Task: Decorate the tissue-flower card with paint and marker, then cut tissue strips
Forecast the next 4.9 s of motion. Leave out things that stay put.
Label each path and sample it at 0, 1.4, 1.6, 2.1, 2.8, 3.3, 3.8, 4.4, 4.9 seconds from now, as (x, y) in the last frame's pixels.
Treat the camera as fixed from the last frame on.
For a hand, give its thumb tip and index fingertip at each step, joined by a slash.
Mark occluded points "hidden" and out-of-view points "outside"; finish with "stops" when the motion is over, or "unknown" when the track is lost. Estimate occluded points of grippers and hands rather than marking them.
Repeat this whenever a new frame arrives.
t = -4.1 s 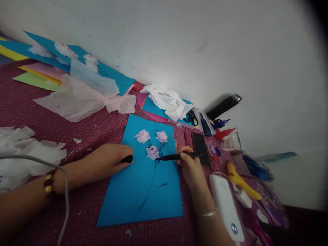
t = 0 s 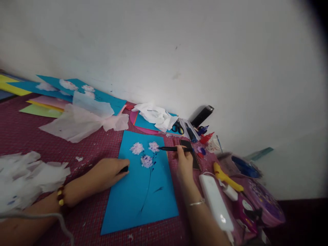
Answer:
black marker with blue tip: (175, 149) (170, 143) (165, 149) (157, 154) (157, 152) (156, 153) (160, 151) (158, 154) (156, 155)
right hand: (160, 142)/(157, 146) (158, 139)/(156, 144) (154, 143)/(151, 149) (139, 154)/(140, 158) (139, 154)/(139, 155) (141, 157)/(139, 154) (144, 155)/(144, 156) (141, 157)/(140, 159) (140, 160)/(138, 161)

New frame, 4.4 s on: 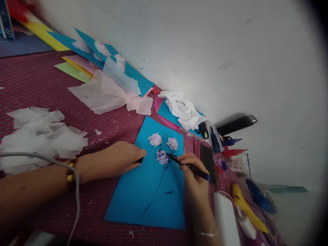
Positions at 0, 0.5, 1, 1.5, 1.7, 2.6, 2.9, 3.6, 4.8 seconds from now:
black marker with blue tip: (188, 166) (186, 167) (193, 167) (180, 167) (176, 168) (169, 171) (168, 177) (167, 176) (152, 124)
black marker cap: (139, 161) (140, 161) (140, 161) (143, 167) (142, 172) (144, 170) (144, 177) (144, 174) hidden
left hand: (119, 160)/(117, 160) (119, 160)/(117, 160) (119, 160)/(117, 160) (124, 167)/(119, 169) (123, 172)/(120, 172) (126, 172)/(119, 169) (128, 183)/(122, 175) (129, 178)/(119, 173) (120, 129)/(126, 126)
right hand: (163, 161)/(162, 162) (161, 163)/(159, 164) (174, 160)/(172, 160) (174, 158)/(167, 162) (169, 161)/(160, 165) (157, 166)/(147, 165) (158, 171)/(149, 171) (149, 169)/(141, 170) (175, 152)/(174, 151)

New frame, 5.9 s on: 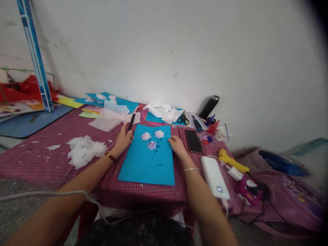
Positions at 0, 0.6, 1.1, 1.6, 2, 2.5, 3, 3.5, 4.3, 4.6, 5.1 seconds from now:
blue card with three tissue flowers: (149, 153) (148, 156) (146, 160) (146, 152) (148, 143) (144, 142) (141, 129) (141, 128) (146, 133) (148, 131) (167, 140)
black marker with blue tip: (131, 124) (125, 125) (132, 131) (123, 129) (119, 125) (112, 135) (116, 121) (117, 119) (125, 121) (126, 119) (95, 104)
left hand: (112, 128)/(110, 121) (116, 130)/(111, 132) (118, 135)/(116, 139) (114, 130)/(111, 136) (113, 126)/(113, 129) (110, 130)/(104, 133) (109, 125)/(105, 128) (108, 126)/(106, 128) (113, 129)/(111, 131) (112, 125)/(112, 130) (74, 111)/(74, 118)
right hand: (147, 134)/(147, 136) (150, 136)/(150, 134) (149, 136)/(149, 134) (146, 134)/(144, 136) (151, 131)/(149, 130) (153, 131)/(150, 129) (143, 137)/(143, 141) (143, 138)/(141, 139) (147, 134)/(152, 141) (151, 133)/(152, 138) (165, 144)/(166, 148)

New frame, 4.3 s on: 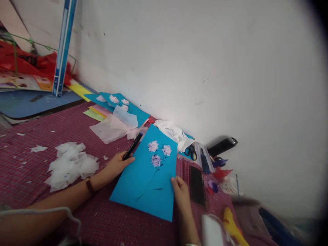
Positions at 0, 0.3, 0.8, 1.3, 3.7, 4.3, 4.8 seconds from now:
blue card with three tissue flowers: (151, 172) (155, 172) (175, 192) (152, 194) (155, 186) stops
black marker with blue tip: (132, 148) (135, 150) (105, 122) (119, 142) (198, 233) (198, 220) (185, 206)
black marker cap: hidden hidden hidden hidden (117, 204) (128, 209) (131, 221)
left hand: (116, 156)/(112, 155) (116, 154)/(113, 157) (79, 125)/(76, 133) (96, 140)/(93, 141) (104, 200)/(99, 201) (116, 208)/(113, 208) (116, 219)/(118, 220)
right hand: (152, 175)/(154, 184) (157, 176)/(156, 179) (172, 200)/(169, 202) (156, 195)/(153, 198) (175, 214)/(167, 214) (172, 205)/(169, 205) (161, 197)/(157, 194)

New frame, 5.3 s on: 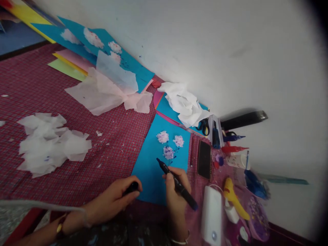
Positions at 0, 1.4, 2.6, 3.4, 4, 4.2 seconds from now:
black marker with blue tip: (177, 184) (164, 178) (166, 178) (167, 179) (170, 182) (169, 181)
black marker cap: (132, 187) (125, 186) (125, 186) (126, 183) stops
left hand: (120, 190)/(121, 193) (119, 185)/(116, 190) (119, 185)/(116, 190) (118, 182)/(120, 187) stops
right hand: (148, 171)/(147, 169) (142, 169)/(141, 166) (143, 168)/(142, 165) (145, 169)/(143, 166) stops

